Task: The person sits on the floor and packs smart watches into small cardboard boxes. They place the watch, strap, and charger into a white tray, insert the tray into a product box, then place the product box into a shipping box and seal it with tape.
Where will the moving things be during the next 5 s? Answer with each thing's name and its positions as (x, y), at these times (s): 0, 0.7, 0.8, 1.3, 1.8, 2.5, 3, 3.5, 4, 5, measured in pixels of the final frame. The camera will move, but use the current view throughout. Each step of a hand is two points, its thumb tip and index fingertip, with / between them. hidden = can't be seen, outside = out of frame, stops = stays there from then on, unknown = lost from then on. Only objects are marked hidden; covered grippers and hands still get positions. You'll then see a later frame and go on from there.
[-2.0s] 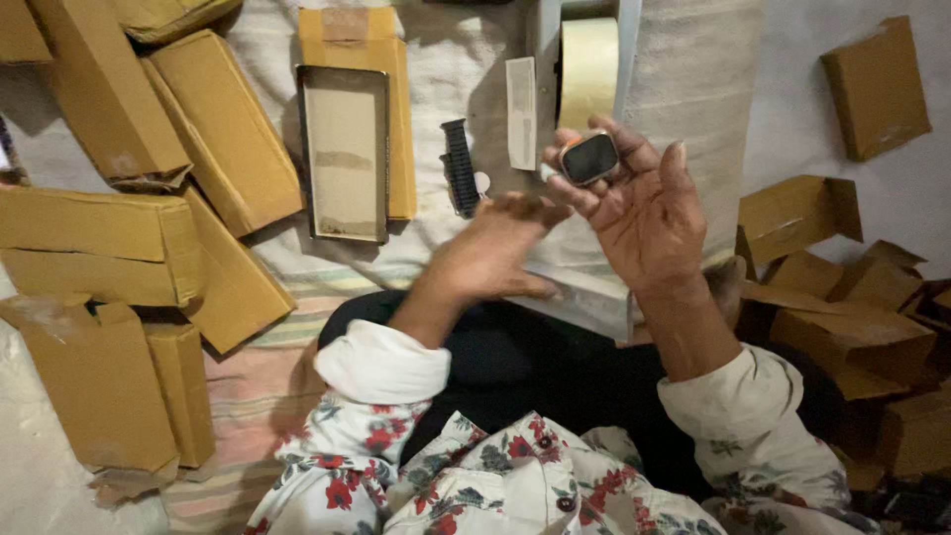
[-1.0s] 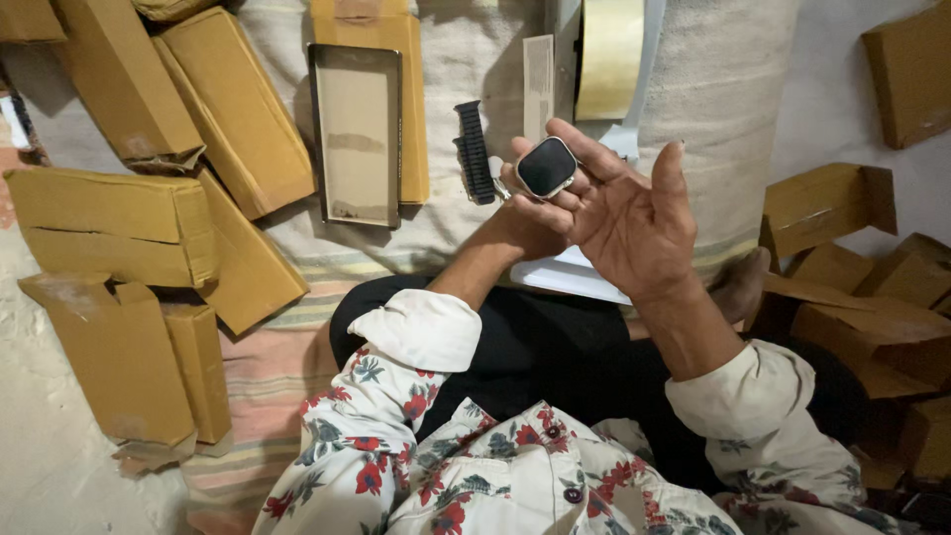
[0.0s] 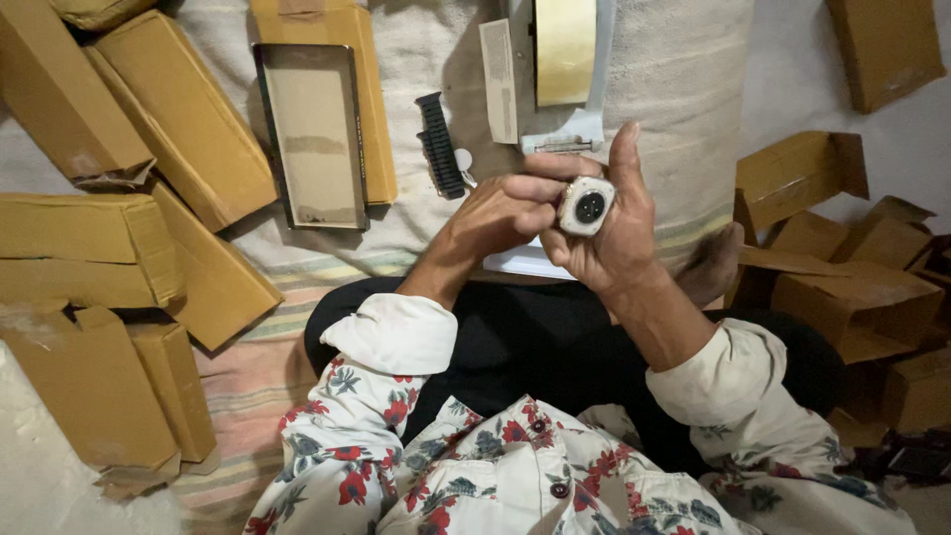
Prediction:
smart watch body: (587, 207) (572, 208) (576, 210) (600, 223) (593, 219) (587, 209) (587, 263) (618, 291) (627, 212) (545, 201)
white plastic tray: (535, 262) (530, 261) (531, 262) (533, 263) (534, 260) (528, 263) (569, 218) (578, 233) (546, 254) (547, 262)
left hand: (557, 213)/(563, 208) (554, 188)/(579, 179) (555, 189)/(576, 190) (548, 215)/(552, 204) (546, 222)/(543, 216) (561, 197)/(567, 201) (546, 209)/(532, 208) (554, 210)/(537, 204) (551, 215)/(538, 215) (549, 212)/(548, 210)
right hand: (642, 127)/(530, 159) (637, 126)/(514, 184) (639, 126)/(515, 184) (613, 132)/(577, 221) (611, 126)/(569, 214) (650, 124)/(538, 197) (664, 169)/(493, 242) (726, 243)/(513, 302) (678, 134)/(589, 172) (598, 142)/(528, 188)

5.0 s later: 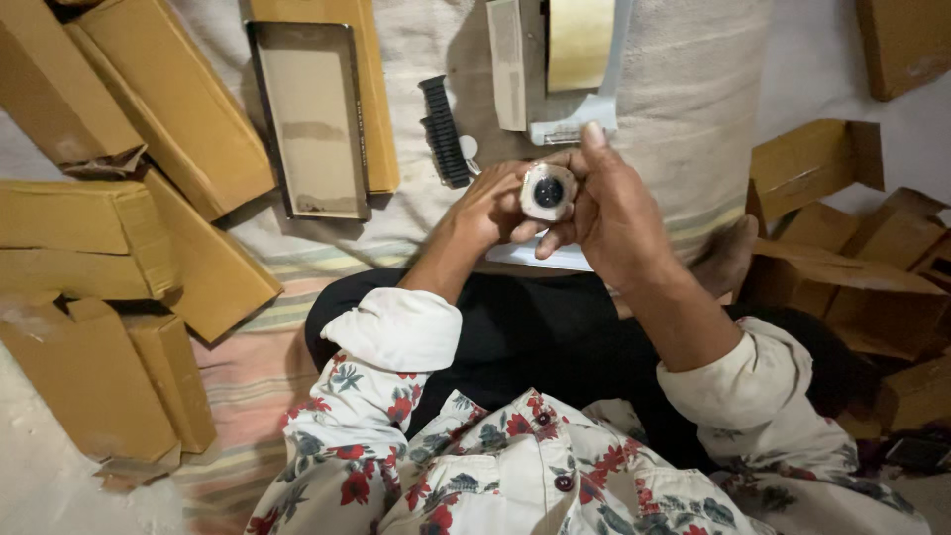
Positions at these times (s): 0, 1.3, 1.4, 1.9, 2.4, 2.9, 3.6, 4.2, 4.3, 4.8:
smart watch body: (547, 192) (547, 176) (563, 167) (938, 54) (841, 57) (609, 124) (560, 121) (308, 25) (268, 21) (204, 51)
white plastic tray: (547, 254) (537, 248) (544, 247) (658, 196) (569, 108) (581, 181) (569, 199) (382, 100) (360, 92) (311, 106)
left hand: (550, 202)/(548, 200) (548, 206)/(545, 199) (547, 207)/(542, 197) (568, 217)/(601, 165) (565, 191)/(570, 120) (548, 113)/(547, 167) (534, 121)/(570, 151) (279, 38)/(316, 11) (255, 36)/(280, 16) (179, 60)/(213, 59)
right hand: (604, 129)/(529, 178) (574, 159)/(538, 134) (592, 151)/(560, 121) outside (898, 48)/(868, 6) (622, 125)/(631, 86) (555, 141)/(593, 117) (574, 149)/(572, 151) (518, 184)/(517, 176) (480, 173)/(500, 169)

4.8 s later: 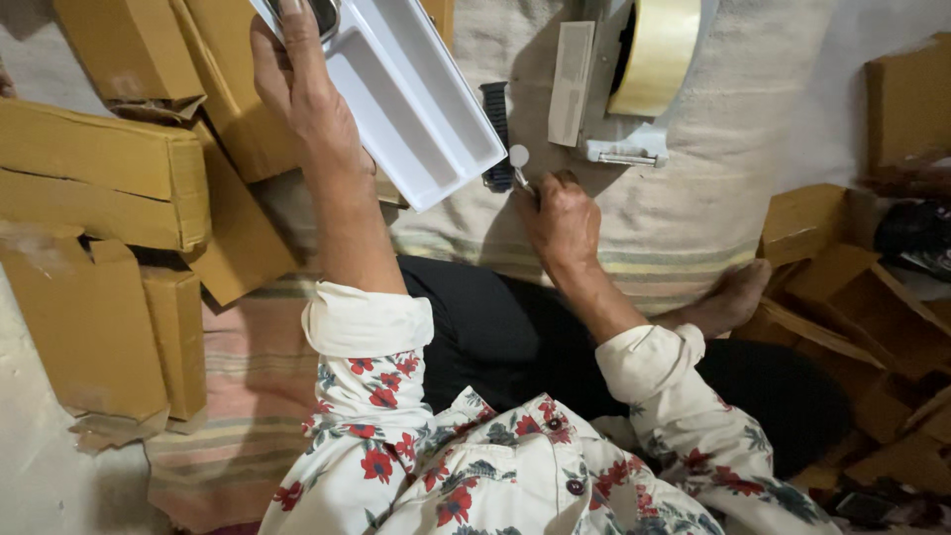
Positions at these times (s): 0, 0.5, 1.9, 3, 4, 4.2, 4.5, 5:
smart watch body: (312, 15) (389, 11) (286, 32) (494, 53) hidden hidden hidden (482, 49)
white plastic tray: (398, 92) (452, 102) (397, 91) (533, 127) (429, 107) (406, 103) (403, 108) (524, 127)
white charger with cable: (520, 163) (602, 186) (387, 99) (517, 174) (421, 112) (389, 104) (393, 114) (514, 166)
black ribbed strap half: (495, 119) (495, 119) (495, 119) (577, 154) (464, 94) (440, 83) (435, 92) (550, 153)
black strap half with buckle: (498, 177) (498, 177) (498, 177) (498, 177) (498, 177) (498, 177) (494, 158) (584, 173)
left hand: (288, 17)/(314, 24) (353, 19)/(378, 4) (265, 48)/(243, 8) (456, 46)/(481, 51) (299, 38)/(307, 34) (270, 63)/(241, 41) (282, 73)/(245, 45) (443, 54)/(470, 44)
right hand: (520, 190)/(538, 190) (612, 219)/(586, 217) (538, 216)/(553, 227) (594, 167)/(600, 160) (565, 151)/(571, 164) (508, 174)/(528, 172) (497, 167)/(512, 159) (612, 193)/(610, 190)

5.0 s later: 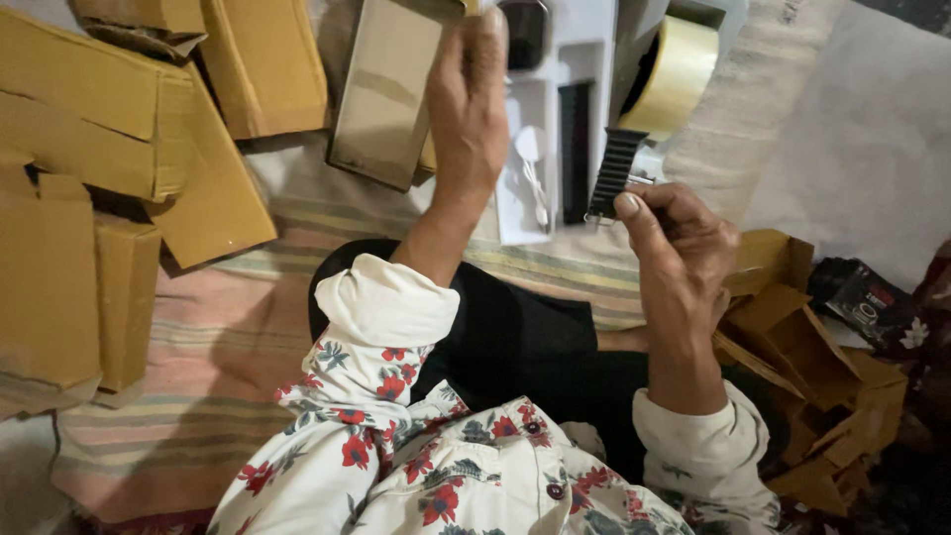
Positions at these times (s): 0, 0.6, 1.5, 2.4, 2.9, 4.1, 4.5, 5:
smart watch body: (522, 36) (563, 71) (374, 1) (523, 47) (541, 61) (559, 81) (568, 85) (592, 100)
white plastic tray: (550, 122) (578, 145) (443, 89) (545, 128) (573, 132) (575, 156) (582, 163) (599, 179)
white charger with cable: (530, 160) (549, 188) (431, 112) (524, 171) (556, 187) (542, 180) (550, 185) (560, 192)
black ribbed strap half: (574, 152) (600, 132) (452, 36) (571, 115) (609, 110) hidden hidden hidden
black strap half with buckle: (612, 175) (588, 192) (478, 108) (566, 181) hidden (613, 179) (623, 179) (636, 194)
white QR code leaflet: (580, 87) (580, 87) (580, 87) (658, 154) (584, 153) (570, 192) (575, 198) (587, 210)
left hand: (486, 32)/(506, 29) (539, 52)/(546, 81) outside/(342, 9) (493, 26)/(503, 49) (513, 55)/(530, 65) (540, 60)/(545, 85) (613, 136)/(562, 82) (632, 150)/(594, 85)
right hand: (626, 200)/(624, 197) (599, 199)/(607, 213) (531, 141)/(539, 101) (683, 205)/(708, 159) (617, 215)/(628, 207) (595, 218)/(608, 218) (595, 220)/(607, 220) (591, 205)/(594, 180)

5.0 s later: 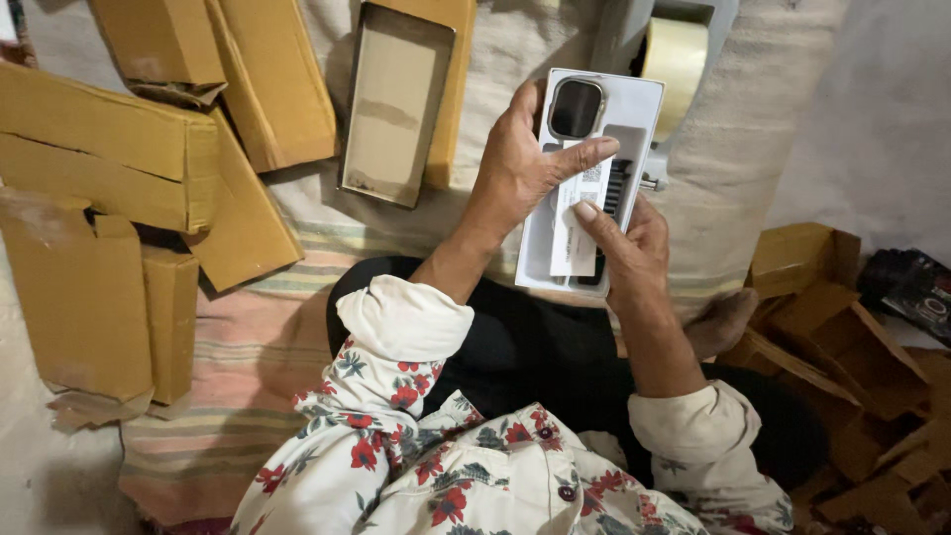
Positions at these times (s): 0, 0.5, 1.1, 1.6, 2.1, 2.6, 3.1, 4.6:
smart watch body: (575, 108) (588, 100) (569, 107) (620, 94) hidden hidden hidden hidden
white plastic tray: (590, 181) (600, 175) (585, 181) (621, 169) (631, 127) hidden hidden hidden
black strap half with buckle: (615, 190) (626, 187) (612, 187) (646, 181) hidden hidden hidden hidden
white QR code leaflet: (581, 211) (592, 202) (578, 202) (610, 186) hidden hidden hidden hidden
black product box lid: (398, 104) (406, 83) (511, 161) (562, 153) (597, 153) (562, 144) (538, 151) (787, 171)
brown cardboard shipping box: (453, 86) (453, 86) (453, 86) (453, 86) (453, 86) (453, 86) (453, 86) (550, 238)
left hand: (614, 150)/(577, 95) (420, 89)/(331, 25) (510, 129)/(493, 106) (571, 167)/(571, 103) (625, 180)/(549, 79) (566, 112)/(507, 80) (531, 108)/(499, 124) (524, 96)/(505, 120)
right hand: (585, 207)/(588, 183) (591, 205)/(593, 187) (578, 203)/(581, 188) (607, 189)/(608, 183) (619, 215)/(611, 151) (564, 208)/(561, 184) (564, 203)/(570, 173) (844, 194)/(841, 171)

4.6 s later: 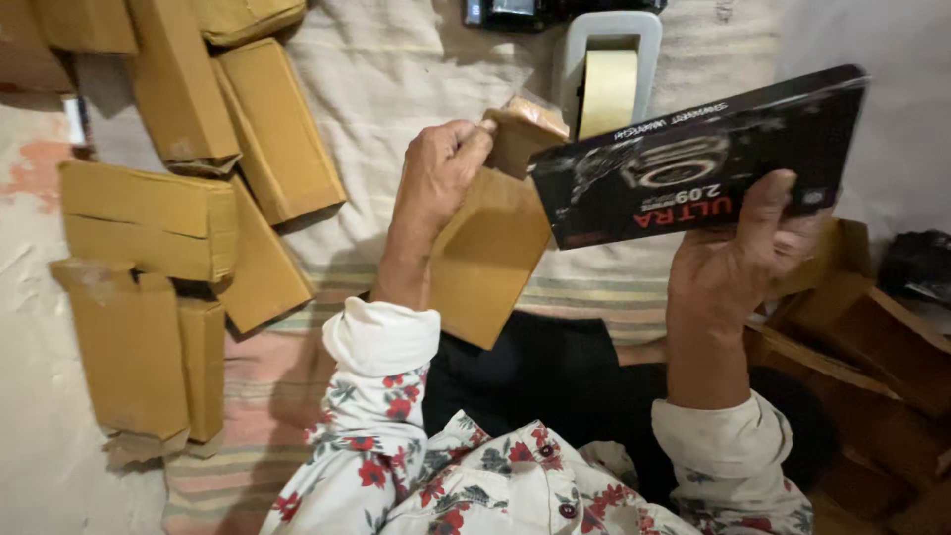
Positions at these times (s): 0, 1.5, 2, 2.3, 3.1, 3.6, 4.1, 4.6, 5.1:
black product box lid: (698, 160) (693, 98) (709, 112) (666, 128) (520, 177) (509, 158) (554, 161) (496, 160) hidden
brown cardboard shipping box: (487, 245) (503, 277) (500, 271) (502, 280) (482, 257) (482, 242) (493, 262) (475, 240) (481, 237)
left hand: (487, 127)/(478, 149) (512, 173)/(533, 165) (517, 158)/(540, 160) (531, 156)/(543, 177) (473, 122)/(500, 146) (471, 123)/(481, 146) (490, 138)/(488, 151) (465, 119)/(454, 154) (473, 148)/(468, 117)
right hand: (781, 174)/(782, 153) (792, 101)/(783, 89) (780, 86)/(848, 45) (730, 87)/(801, 42) (545, 203)/(547, 181) (543, 163)/(531, 150) (567, 143)/(577, 134) (504, 194)/(529, 143) (527, 165)/(536, 153)

